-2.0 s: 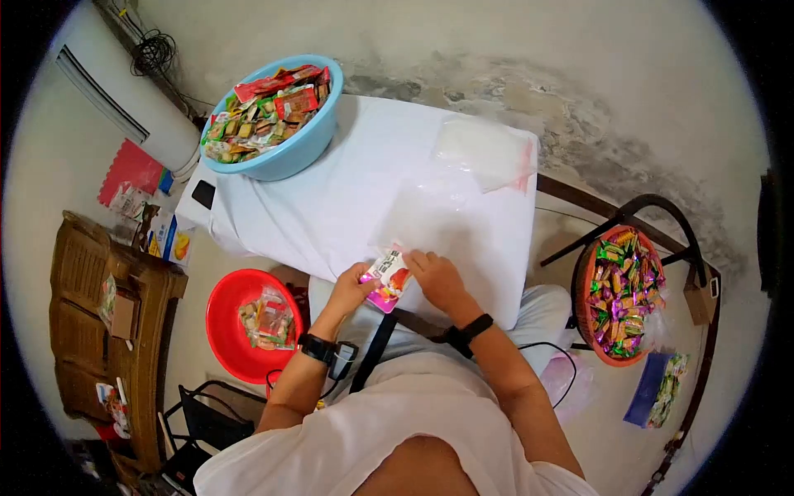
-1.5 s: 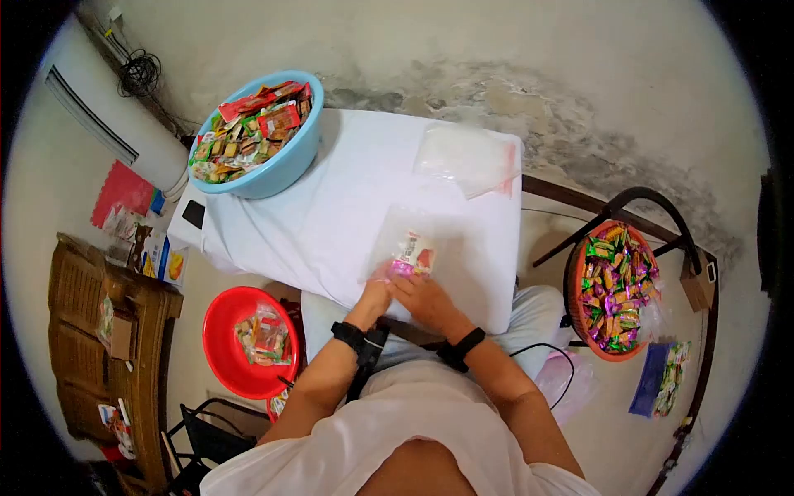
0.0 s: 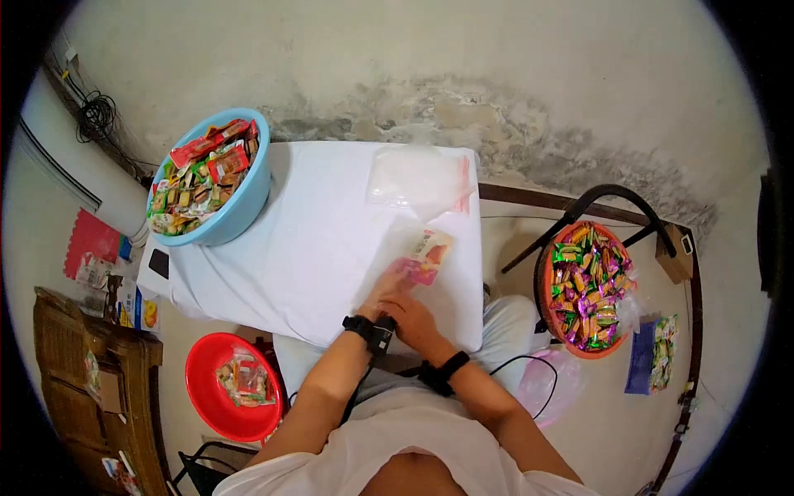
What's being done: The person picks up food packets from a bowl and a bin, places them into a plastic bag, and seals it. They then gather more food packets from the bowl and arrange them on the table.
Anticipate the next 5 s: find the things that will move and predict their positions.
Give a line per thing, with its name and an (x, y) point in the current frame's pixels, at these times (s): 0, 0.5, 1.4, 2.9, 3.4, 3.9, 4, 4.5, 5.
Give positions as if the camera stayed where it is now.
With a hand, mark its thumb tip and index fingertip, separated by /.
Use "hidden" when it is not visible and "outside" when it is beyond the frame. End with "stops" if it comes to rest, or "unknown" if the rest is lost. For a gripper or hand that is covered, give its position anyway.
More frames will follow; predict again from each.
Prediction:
clear zip bag: (416, 263) (407, 273) (405, 269) (413, 272) (411, 270) (407, 269) (406, 265) (394, 271) (393, 268)
yellow snack packet: hidden hidden (153, 227) (382, 288) (396, 264) (397, 250) (397, 246) (388, 247) (388, 247)
left hand: (409, 264)/(415, 255) (386, 316)/(390, 304) (159, 225)/(164, 221) (370, 308)/(376, 302) (391, 272)/(407, 273) (394, 263)/(401, 261) (393, 260)/(402, 261) (394, 305)/(398, 298) (210, 230)/(211, 224)
right hand: (391, 315)/(381, 306) (399, 308)/(398, 306) (395, 309)/(394, 304) (393, 309)/(390, 303) (393, 309)/(392, 304) (390, 313)/(388, 308) (390, 313)/(388, 307) (395, 308)/(392, 305) (395, 309)/(395, 306)

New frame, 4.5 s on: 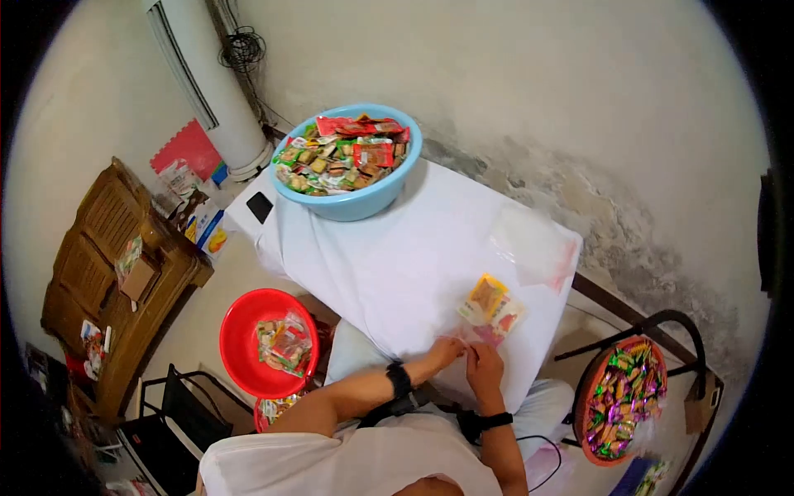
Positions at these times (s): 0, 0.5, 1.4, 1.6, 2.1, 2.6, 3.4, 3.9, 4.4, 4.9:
red snack packet: (373, 154) (373, 154) (372, 151) (339, 148) (424, 345) (458, 336) (483, 309) (488, 299) stops
left hand: (467, 344)/(472, 340) (339, 205)/(340, 199) (359, 155)/(358, 155) (329, 153)/(330, 149) (397, 347)/(404, 339) (439, 342)/(445, 333) (475, 319)/(482, 318) (481, 321)/(487, 320) (405, 298)/(416, 294) (289, 174)/(277, 173)

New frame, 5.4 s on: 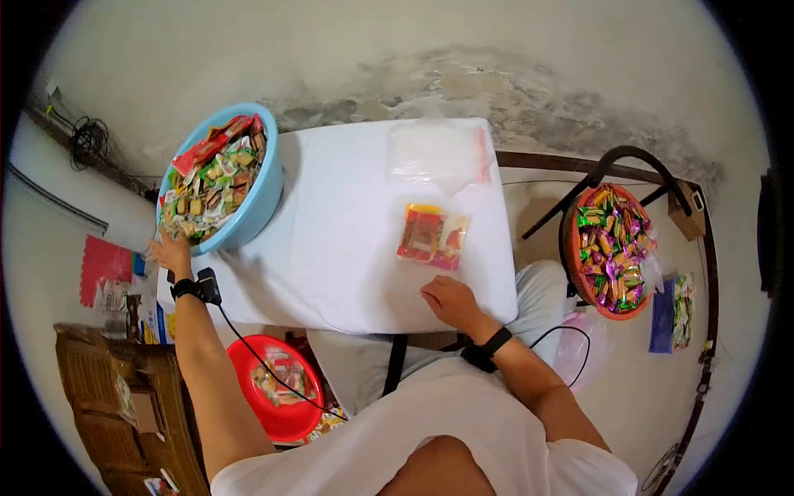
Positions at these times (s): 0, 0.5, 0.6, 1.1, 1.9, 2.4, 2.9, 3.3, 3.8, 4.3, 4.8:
green snack packet: (167, 237) (169, 226) (162, 227) (391, 314) (398, 327) (407, 318) (419, 294) (443, 254) (452, 238) stops
left hand: (178, 228)/(165, 226) (170, 226)/(163, 220) (160, 229)/(155, 223) (369, 313)/(381, 308) (390, 330)/(389, 323) (392, 316)/(395, 305) (408, 292)/(415, 289) (431, 256)/(439, 250) (446, 262)/(448, 254) (420, 298)/(426, 281) (176, 234)/(171, 233)
right hand: (426, 292)/(427, 290) (427, 292)/(428, 290) (427, 291)/(428, 289) (425, 283)/(427, 281) (425, 288)/(427, 287) (428, 290)/(427, 285) (432, 291)/(429, 284) (430, 291)/(428, 284) (433, 285)/(432, 280) (437, 280)/(436, 276) (439, 282)/(438, 279)

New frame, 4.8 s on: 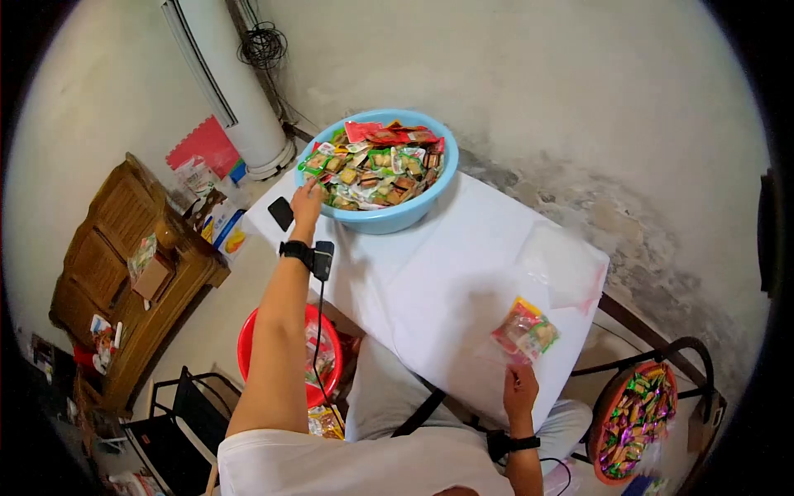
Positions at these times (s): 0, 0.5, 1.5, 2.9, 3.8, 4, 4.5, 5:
clear zip bag: (520, 336) (522, 337) (529, 344) (532, 341) (521, 341) (521, 344) (533, 346) (507, 381)
yellow snack packet: (527, 305) (527, 305) (527, 305) hidden hidden hidden hidden (473, 375)
green snack packet: (315, 188) (337, 219) (473, 377) (527, 327) (524, 331) (527, 331) (543, 337) hidden
left hand: (318, 184)/(311, 178) (314, 222)/(313, 211) (447, 380)/(451, 373) (517, 340)/(522, 335) (470, 360)/(491, 343) (470, 358)/(489, 350) (488, 340)/(502, 337) (494, 338)/(495, 335)
right hand: (510, 370)/(511, 367) (507, 368)/(508, 366) (512, 364)/(514, 362) (503, 372)/(505, 367) (502, 384)/(507, 376) (512, 398)/(521, 384) (542, 380)/(542, 374) (554, 372)/(554, 372)

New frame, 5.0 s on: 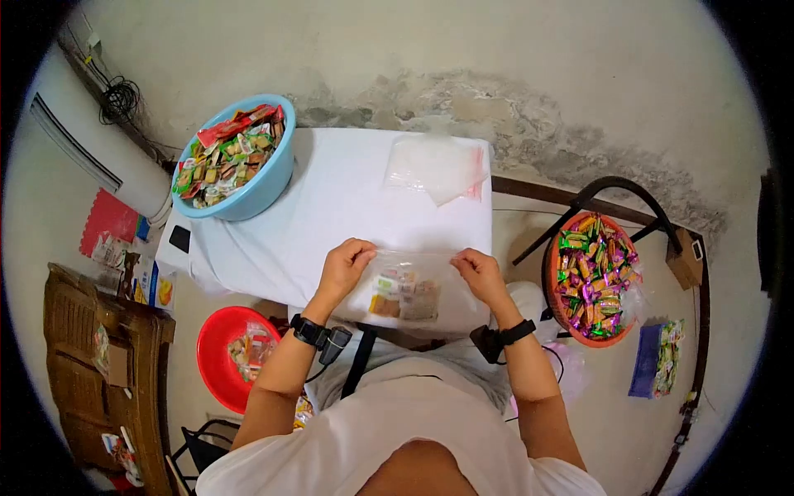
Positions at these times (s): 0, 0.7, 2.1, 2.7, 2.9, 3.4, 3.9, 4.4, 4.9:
clear zip bag: (408, 285) (402, 280) (402, 277) (403, 281) (401, 282) (403, 281) (397, 278) (249, 316) (220, 345)
yellow snack packet: (386, 296) (380, 291) (381, 289) (382, 292) (382, 293) (382, 291) (331, 313) (277, 335) (262, 343)
left hand: (371, 250)/(371, 247) (354, 253)/(356, 257) (367, 252)/(372, 252) (376, 261)/(380, 258) (374, 261)/(377, 258) (371, 257)/(371, 254) (403, 264)/(401, 261) (229, 297)/(235, 298) (177, 325)/(182, 325)
right hand: (454, 259)/(456, 259) (449, 257)/(446, 255) (441, 254)/(444, 238) (386, 262)/(393, 259) (405, 260)/(411, 258) (446, 255)/(449, 252) (445, 254)/(447, 254) (422, 267)/(423, 266) (397, 292)/(398, 291)

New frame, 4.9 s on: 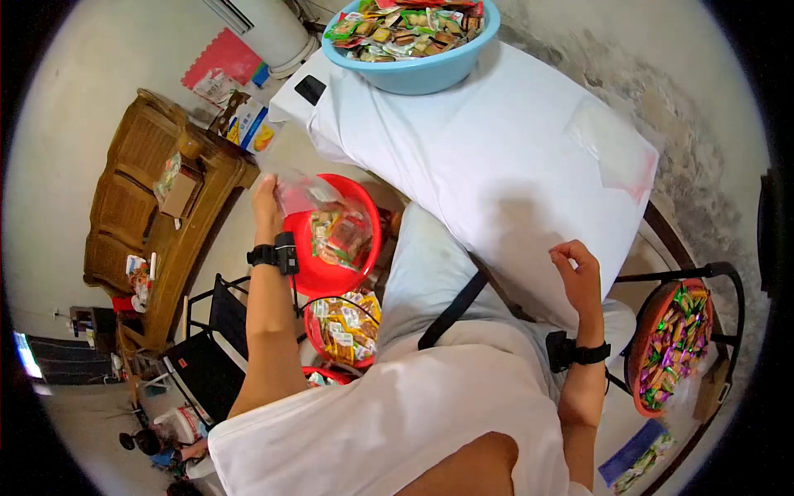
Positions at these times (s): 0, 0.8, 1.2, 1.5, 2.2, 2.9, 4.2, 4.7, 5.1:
clear zip bag: (319, 213) (323, 231) (320, 229) stops
yellow snack packet: (366, 229) (337, 226) (332, 226) (332, 221) stops
clear zip bag: (615, 151) (615, 151) (615, 151) (615, 151) (617, 156) (611, 148) (597, 191) (588, 193) (586, 189)
left hand: (272, 174)/(279, 176) (297, 251)/(304, 250) (303, 250)/(307, 248) (291, 244)/(287, 251) (545, 181)/(547, 175) (549, 214)/(553, 215) (562, 204)/(562, 201) (550, 204)/(549, 204) (540, 205)/(539, 204)
right hand: (555, 252)/(555, 251) (526, 252)/(526, 252) (533, 259)/(533, 257) (544, 255)/(545, 255) (624, 208)/(633, 195) (623, 176)/(624, 176) (571, 216)/(573, 215) (558, 217)/(560, 218) (566, 220)/(570, 215)

